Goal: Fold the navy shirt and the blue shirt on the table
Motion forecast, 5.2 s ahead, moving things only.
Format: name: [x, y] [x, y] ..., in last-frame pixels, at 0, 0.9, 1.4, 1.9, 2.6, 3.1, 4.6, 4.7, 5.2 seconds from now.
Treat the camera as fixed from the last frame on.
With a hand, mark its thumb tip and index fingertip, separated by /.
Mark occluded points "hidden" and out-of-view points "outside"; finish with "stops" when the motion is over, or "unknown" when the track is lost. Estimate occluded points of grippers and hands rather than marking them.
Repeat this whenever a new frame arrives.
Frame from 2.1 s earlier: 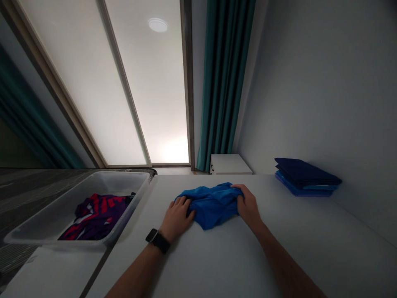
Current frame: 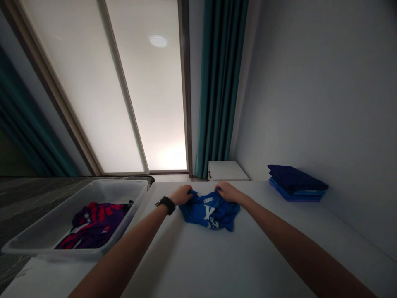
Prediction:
blue T-shirt with chest logos: [209, 210] [199, 192] [201, 187] [200, 170] [202, 210] [203, 213] [223, 225] [222, 225] [206, 227]
left hand: [194, 189]/[191, 189] [183, 202]/[183, 197] [179, 188]/[180, 192] [178, 183]/[180, 180] [166, 231]/[170, 231] [192, 222]/[192, 208] [202, 210]/[202, 198] [198, 207]/[196, 196] [181, 207]/[175, 197]
right hand: [217, 186]/[215, 188] [218, 192]/[215, 189] [225, 182]/[221, 184] [227, 174]/[221, 170] [243, 235]/[229, 227] [228, 214]/[221, 209] [241, 208]/[248, 199] [241, 208]/[248, 199] unknown

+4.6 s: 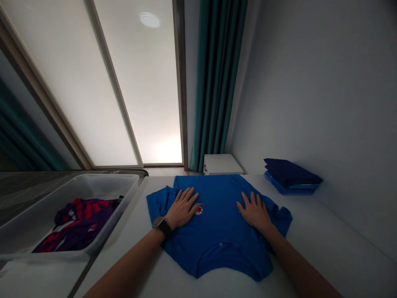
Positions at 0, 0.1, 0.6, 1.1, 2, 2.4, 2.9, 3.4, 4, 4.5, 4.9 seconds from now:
blue T-shirt with chest logos: [217, 219] [216, 219] [200, 221] [214, 219] [220, 219] [224, 221] [225, 214] [224, 213] [228, 216] stops
left hand: [196, 205]/[197, 193] [192, 202]/[190, 191] [174, 202]/[168, 191] [184, 205]/[180, 194] [177, 204]/[176, 207] [175, 214]/[176, 215] [174, 215]/[176, 217] [170, 208]/[173, 207] [169, 197]/[175, 189] [184, 182]/[185, 177] [169, 175]/[171, 176]

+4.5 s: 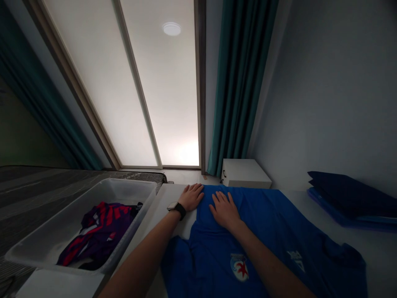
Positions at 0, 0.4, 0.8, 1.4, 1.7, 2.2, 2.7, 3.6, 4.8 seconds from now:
blue T-shirt with chest logos: [261, 247] [257, 247] [260, 243] [258, 242] [260, 242] [259, 243] [251, 240] [236, 249] [231, 244]
left hand: [204, 193]/[205, 187] [188, 183]/[190, 184] [197, 192]/[198, 184] [192, 191]/[193, 184] [196, 197]/[197, 188] [201, 205]/[205, 196] [189, 194]/[190, 193] [197, 211]/[195, 198] [256, 201]/[252, 191]
right hand: [210, 203]/[212, 193] [218, 198]/[221, 190] [224, 198]/[229, 189] [210, 203]/[213, 193] [216, 201]/[220, 190] unknown

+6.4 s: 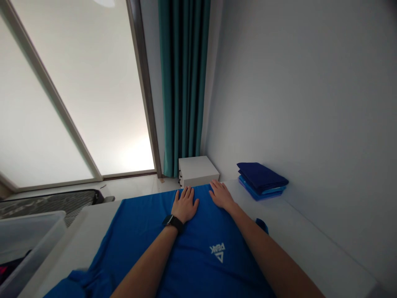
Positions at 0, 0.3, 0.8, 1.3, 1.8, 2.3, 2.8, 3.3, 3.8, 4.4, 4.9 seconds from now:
blue T-shirt with chest logos: [176, 252] [176, 253] [179, 255] [182, 259] [186, 256] [181, 257] [180, 256] [181, 255] [179, 255] [177, 257] [175, 257]
left hand: [198, 198]/[194, 188] [198, 198]/[194, 189] [199, 198]/[194, 189] [188, 199]/[183, 189] [134, 206]/[131, 198] [125, 206]/[118, 199] [125, 206]/[118, 199] [126, 205]/[119, 199] [137, 222]/[132, 209] [143, 236]/[140, 219] [144, 244]/[141, 224]
right hand: [211, 190]/[212, 182] [211, 189]/[216, 182] [214, 189]/[219, 182] [213, 190]/[219, 182] [212, 191]/[217, 184] [213, 189]/[218, 182] [209, 193]/[214, 184] [205, 197]/[209, 187] [198, 209]/[202, 196] [194, 222]/[199, 206] [192, 230]/[198, 210]

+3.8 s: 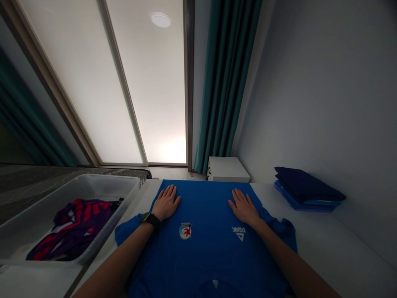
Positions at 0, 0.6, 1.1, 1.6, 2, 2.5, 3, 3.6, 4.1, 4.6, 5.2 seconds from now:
left hand: [181, 196]/[176, 187] [186, 207]/[182, 195] [186, 212]/[184, 199] [196, 226]/[194, 210] [205, 281]/[211, 243] [205, 287]/[211, 244] [204, 273]/[210, 243] [239, 280]/[246, 251] [263, 229]/[263, 222] [263, 234]/[264, 228] [262, 234]/[264, 228]
right hand: [229, 200]/[233, 190] [225, 209]/[230, 198] [224, 214]/[229, 201] [218, 229]/[222, 212] [217, 259]/[221, 232] unknown

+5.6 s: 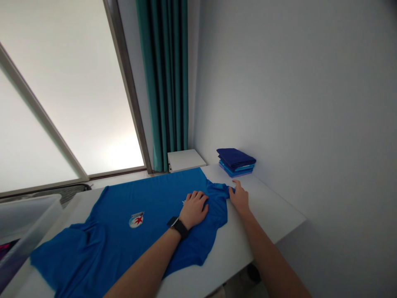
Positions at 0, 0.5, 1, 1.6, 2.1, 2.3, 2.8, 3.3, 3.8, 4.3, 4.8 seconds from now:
left hand: [207, 205]/[209, 200] [229, 226]/[224, 218] [221, 221]/[220, 220] [220, 218]/[220, 219] [220, 217]/[220, 220] [220, 218]/[221, 219] [220, 218]/[221, 220] [219, 210]/[221, 212] [209, 182]/[212, 178] [209, 182]/[212, 182] [210, 182]/[212, 182]
right hand: [231, 188]/[232, 182] [233, 183]/[234, 178] [237, 187]/[234, 182] [235, 186]/[231, 184] [218, 183]/[222, 185] [219, 180]/[218, 181] [226, 183]/[220, 178] [223, 186]/[222, 186] [224, 185]/[220, 183] [223, 185]/[219, 183] [217, 181]/[217, 183]

